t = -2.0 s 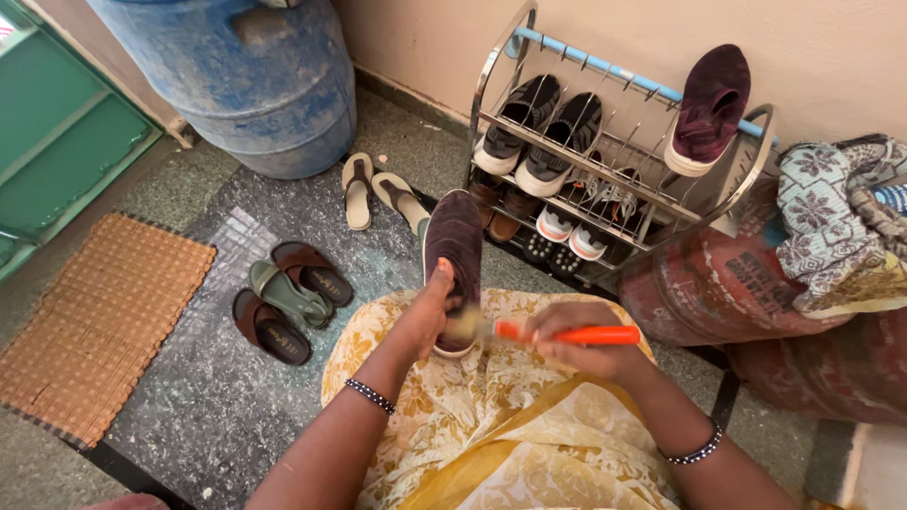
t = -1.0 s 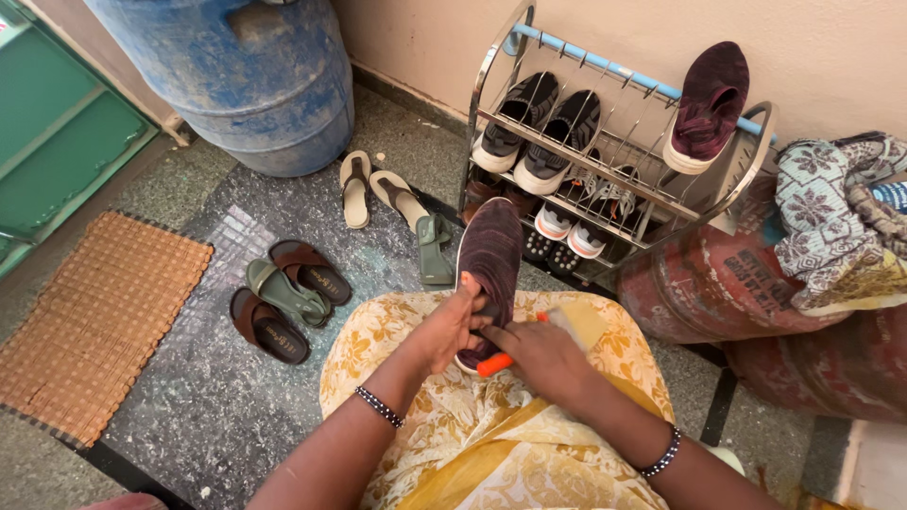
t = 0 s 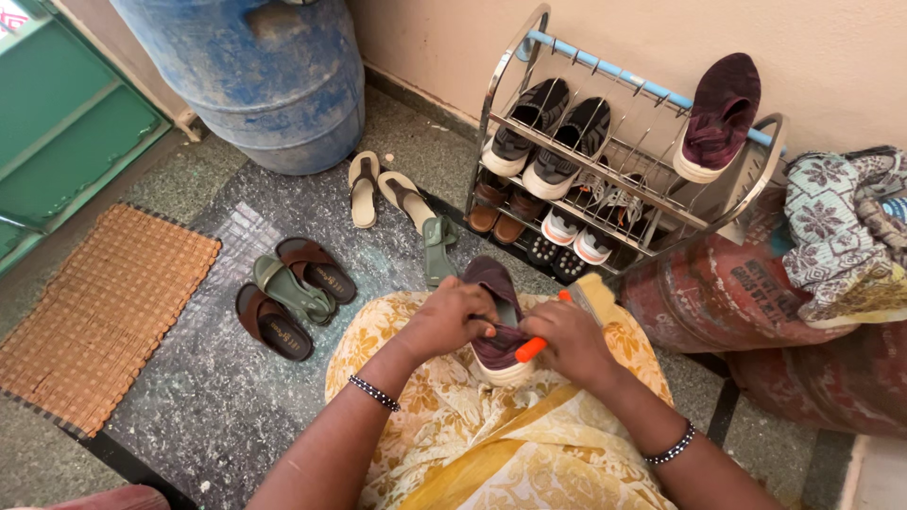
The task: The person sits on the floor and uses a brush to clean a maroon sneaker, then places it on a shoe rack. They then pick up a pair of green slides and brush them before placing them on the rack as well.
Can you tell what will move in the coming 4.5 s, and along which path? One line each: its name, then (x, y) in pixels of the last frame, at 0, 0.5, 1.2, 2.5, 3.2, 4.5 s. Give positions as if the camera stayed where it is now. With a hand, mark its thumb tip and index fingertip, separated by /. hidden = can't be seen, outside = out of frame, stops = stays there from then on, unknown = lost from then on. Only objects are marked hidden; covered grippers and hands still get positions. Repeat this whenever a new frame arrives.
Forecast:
maroon slip-on sneaker: (496, 319) (491, 331) (475, 310) (485, 306) (483, 309) (474, 298)
orange-handled paintbrush: (563, 315) (574, 300) (565, 302) (583, 319) (569, 300) (590, 286)
left hand: (488, 334)/(491, 323) (488, 306)/(484, 307) (461, 278)/(463, 273) (478, 288)/(472, 292) (471, 283)/(466, 284) (473, 279)/(469, 280)
right hand: (531, 339)/(527, 330) (552, 306)/(565, 277) (574, 311)/(564, 304) (595, 330)/(608, 333) (573, 311)/(579, 316) (594, 297)/(604, 288)

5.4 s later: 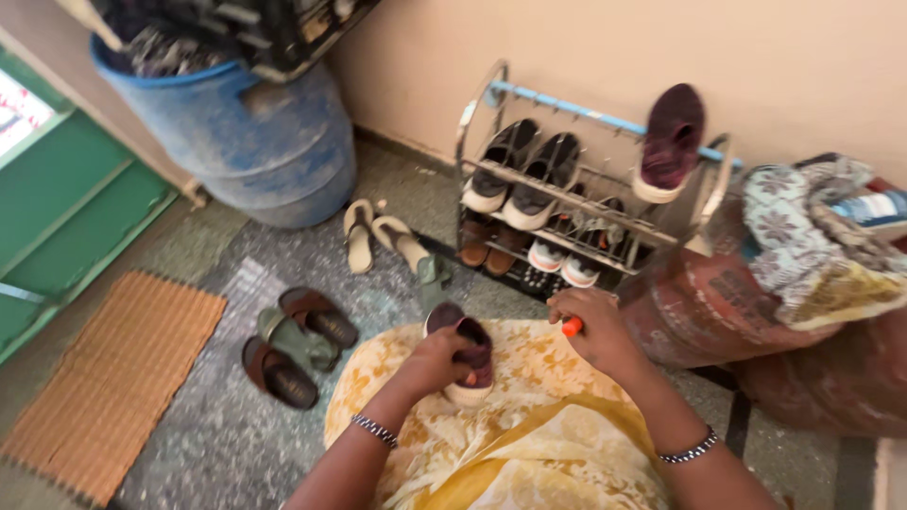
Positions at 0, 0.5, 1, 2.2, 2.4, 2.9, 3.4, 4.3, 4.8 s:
maroon slip-on sneaker: (465, 347) (444, 311) (540, 255) (587, 197) (602, 181) (595, 200) stops
maroon slip-on sneaker: (669, 142) (669, 142) (669, 142) (669, 142) (669, 142) (677, 134) (635, 147) (491, 268) (510, 284)
orange-handled paintbrush: (574, 323) (605, 290) (591, 303) (597, 332) (584, 334) (572, 331) (558, 319) (655, 280) (667, 265)
left hand: (469, 378)/(476, 347) (452, 371)/(461, 347) (534, 300)/(542, 300) (573, 241)/(575, 229) (598, 224)/(598, 215) (683, 196)/(661, 162) (643, 134)/(636, 122) (458, 280)/(453, 275) (482, 297)/(482, 292)
right hand: (570, 325)/(561, 318) (597, 296)/(590, 289) (574, 313)/(578, 303) (592, 341)/(575, 316) (588, 342)/(568, 319) (578, 337)/(559, 313) (562, 321)/(554, 309) (704, 290)/(700, 279) (664, 267)/(674, 266)

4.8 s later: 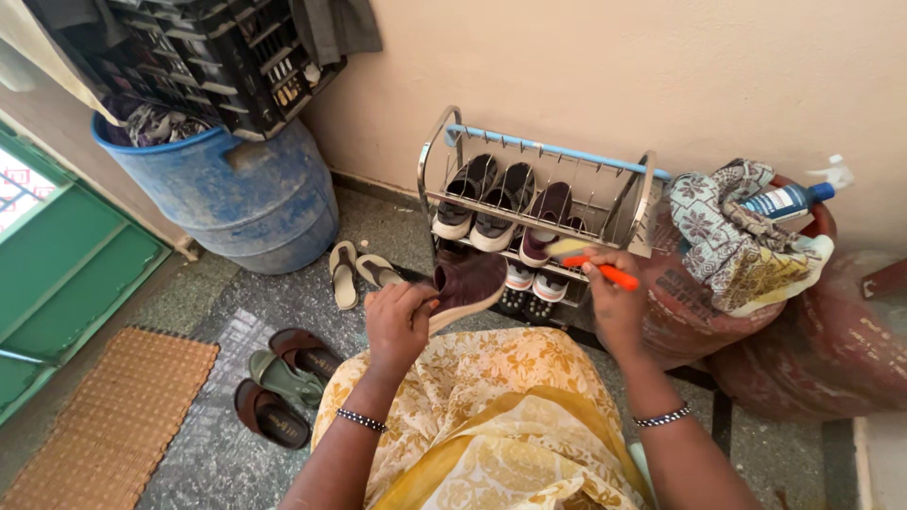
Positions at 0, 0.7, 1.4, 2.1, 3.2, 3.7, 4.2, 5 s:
maroon slip-on sneaker: (459, 290) (469, 296) (444, 307) (449, 308) (453, 312) (442, 300) stops
orange-handled paintbrush: (590, 262) (591, 264) (574, 276) (571, 293) (547, 284) (559, 284) (538, 289) (536, 281)
left hand: (433, 301)/(432, 296) (447, 322)/(453, 314) (427, 327)/(430, 321) (433, 325)/(430, 320) (438, 322)/(433, 323) (438, 320)/(433, 319) (433, 321)/(428, 320) (427, 320)/(424, 315)
right hand: (587, 265)/(595, 262) (589, 257)/(596, 256) (569, 277)/(573, 276) (568, 293)/(573, 290) (569, 279)/(569, 280) (583, 278)/(585, 274) (553, 289)/(552, 279) (558, 285)/(558, 279)

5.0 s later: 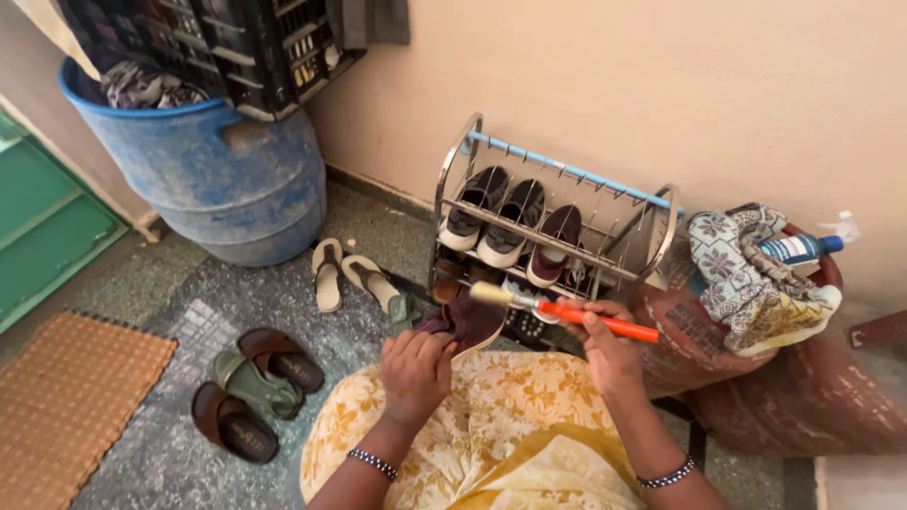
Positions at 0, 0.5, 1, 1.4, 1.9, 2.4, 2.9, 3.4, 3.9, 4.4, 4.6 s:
maroon slip-on sneaker: (462, 324) (460, 323) (461, 315) (461, 318) (459, 316) (454, 314) (460, 320) (466, 324) (449, 350) (457, 363) (449, 400)
orange-handled paintbrush: (563, 312) (551, 320) (550, 327) (557, 324) (541, 337) (552, 331) (556, 327) (585, 317) (548, 334) (535, 349) (567, 329)
left hand: (452, 343)/(449, 338) (449, 344)/(447, 339) (446, 343)/(444, 336) (444, 342)/(443, 337) (442, 342)/(440, 338) (446, 340)/(444, 336) (442, 338)/(438, 338) (441, 340)/(436, 341) (432, 341)/(431, 338) (445, 352)/(449, 353) (455, 363)/(455, 361)
right hand: (586, 318)/(586, 312) (575, 322)/(574, 315) (573, 328)/(571, 321) (565, 340)/(562, 330) (534, 360)/(537, 348) (561, 341)/(561, 331) (573, 334)/(569, 326) (575, 332)/(574, 324) (560, 340)/(559, 332) (559, 342)/(556, 335) (567, 338)/(567, 332)

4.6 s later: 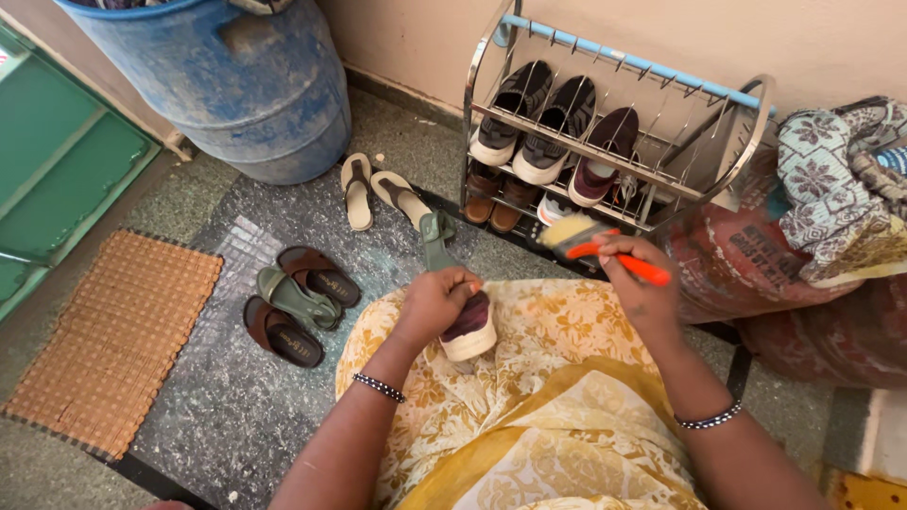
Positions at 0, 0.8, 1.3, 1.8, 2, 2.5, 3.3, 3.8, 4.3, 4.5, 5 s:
maroon slip-on sneaker: (468, 323) (471, 302) (465, 275) (460, 258) (457, 258) (469, 265) (473, 295) (468, 304) (489, 261) (510, 263) (525, 292)
orange-handled paintbrush: (602, 249) (541, 320) (544, 306) (516, 339) (541, 296) (532, 336) (570, 292) (566, 280) (564, 271) (564, 270) (585, 267)
left hand: (474, 285)/(475, 283) (459, 275)/(467, 266) (443, 265)/(442, 233) (424, 253)/(419, 223) (424, 252)/(420, 224) (417, 241)/(426, 226) (444, 250)/(449, 231) (464, 279)/(458, 238) (474, 294)/(510, 261) (495, 318)/(533, 296) (523, 349)/(553, 333)
right hand: (602, 260)/(602, 254) (535, 339)/(532, 334) (539, 351)/(540, 349) (526, 368)/(516, 360) (541, 350)/(540, 346) (546, 360)/(544, 358) (587, 298)/(582, 291) (589, 273)/(589, 264) (555, 306)/(536, 287) (547, 307)/(515, 284) (563, 295)/(546, 281)

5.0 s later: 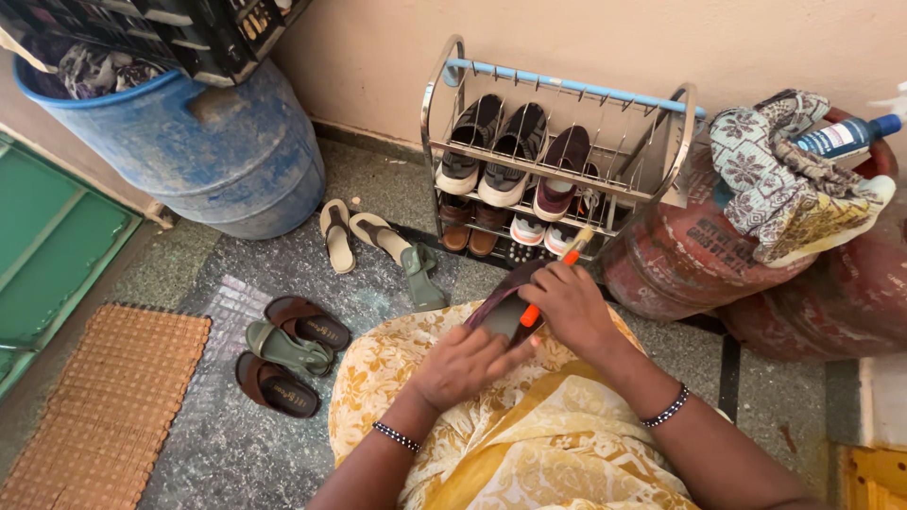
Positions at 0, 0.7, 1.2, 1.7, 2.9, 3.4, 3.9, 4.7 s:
maroon slip-on sneaker: (503, 305) (484, 306) (474, 306) (454, 272) (435, 259) (431, 255) (458, 267) (457, 278)
orange-handled paintbrush: (557, 275) (537, 288) (525, 291) (577, 257) (508, 294) (525, 272) (521, 304) (544, 271)
left hand: (507, 359)/(531, 339) (482, 344)/(479, 329) (499, 337)/(494, 292) (415, 285)/(431, 268) (379, 281)/(406, 269) (381, 281)/(404, 269) (399, 279)/(429, 268) (408, 286)/(437, 270)
right hand: (541, 304)/(524, 292) (518, 326)/(508, 318) (508, 333)/(498, 322) (600, 254)/(598, 246) (527, 322)/(519, 309) (541, 312)/(529, 301) (547, 324)/(544, 324) (560, 293)/(558, 286)

